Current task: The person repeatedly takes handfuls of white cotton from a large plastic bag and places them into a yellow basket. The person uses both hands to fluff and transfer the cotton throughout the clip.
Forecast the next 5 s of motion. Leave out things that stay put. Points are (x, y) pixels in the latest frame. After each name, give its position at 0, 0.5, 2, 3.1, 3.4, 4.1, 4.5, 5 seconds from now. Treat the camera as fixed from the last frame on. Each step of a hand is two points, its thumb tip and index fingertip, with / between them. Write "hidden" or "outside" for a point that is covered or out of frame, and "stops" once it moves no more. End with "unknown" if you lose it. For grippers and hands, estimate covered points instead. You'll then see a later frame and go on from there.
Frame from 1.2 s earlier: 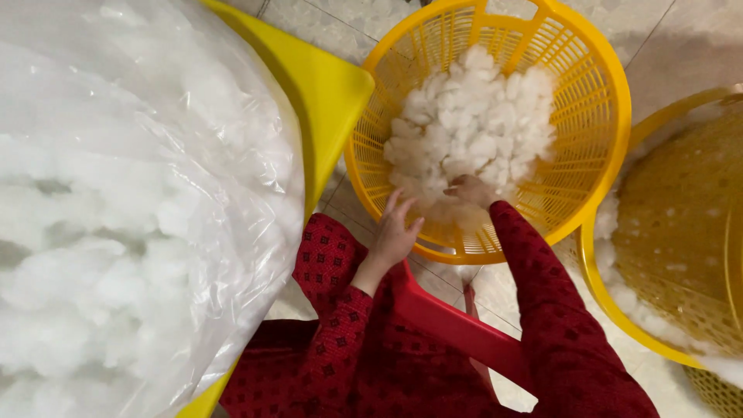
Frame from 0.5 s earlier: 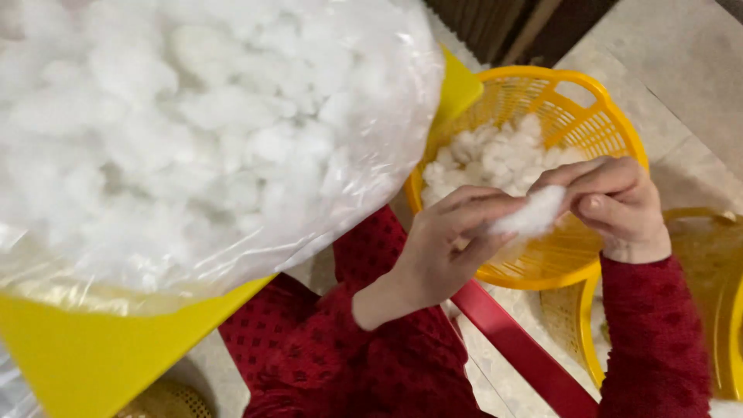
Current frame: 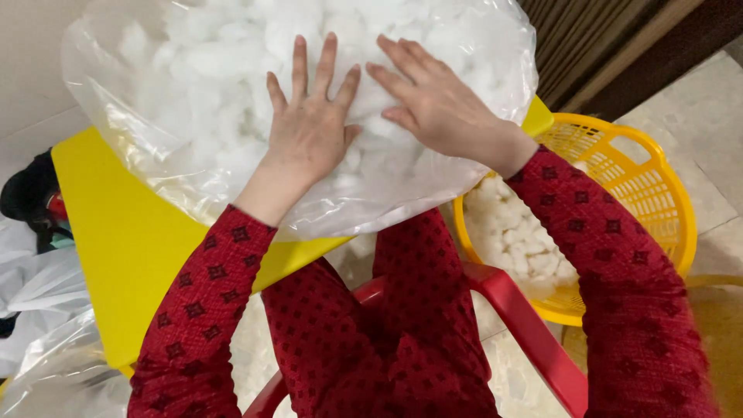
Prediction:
handful of white cotton: hidden hidden (524, 278) (616, 190) (465, 87) hidden hidden hidden
left hand: (351, 131)/(352, 75) (362, 141)/(361, 104) (542, 258)/(545, 246) (591, 199)/(596, 161) (394, 93)/(420, 63) (319, 134)/(302, 75) (282, 96)/(280, 9) (549, 242)/(569, 224)
right hand: (389, 120)/(377, 74) (379, 148)/(370, 116) (506, 265)/(508, 263) (644, 198)/(627, 150) (498, 104)/(492, 90) (332, 130)/(326, 84) (383, 90)/(363, 4) (587, 200)/(587, 184)

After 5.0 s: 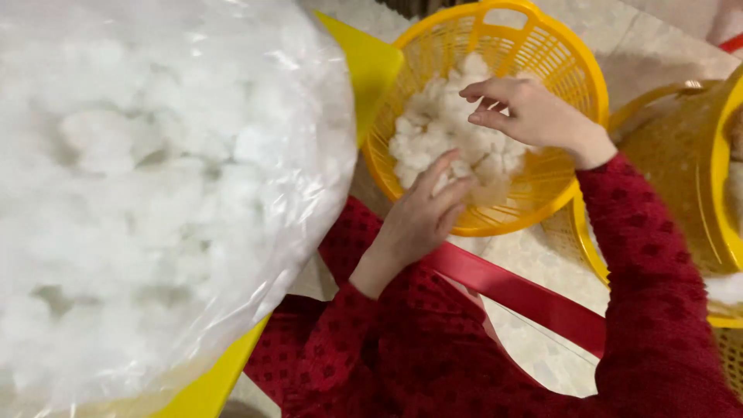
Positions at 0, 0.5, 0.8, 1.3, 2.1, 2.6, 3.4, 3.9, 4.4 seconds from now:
handful of white cotton: hidden hidden (483, 172) (467, 168) (471, 105) (14, 201) hidden hidden hidden
left hand: (457, 204)/(467, 178) (458, 195)/(453, 178) (457, 204)/(453, 190) (457, 169)/(440, 144) (465, 114)/(442, 69) outside (160, 192)/(108, 166) (171, 202)/(143, 172) (156, 186)/(136, 174)
right hand: (481, 122)/(475, 101) (480, 181)/(484, 162) (456, 176)/(457, 165) (475, 163)/(464, 162) (465, 149)/(462, 62) (43, 190)/outside (179, 160)/(124, 156) (144, 170)/(110, 154) (65, 152)/(16, 144)

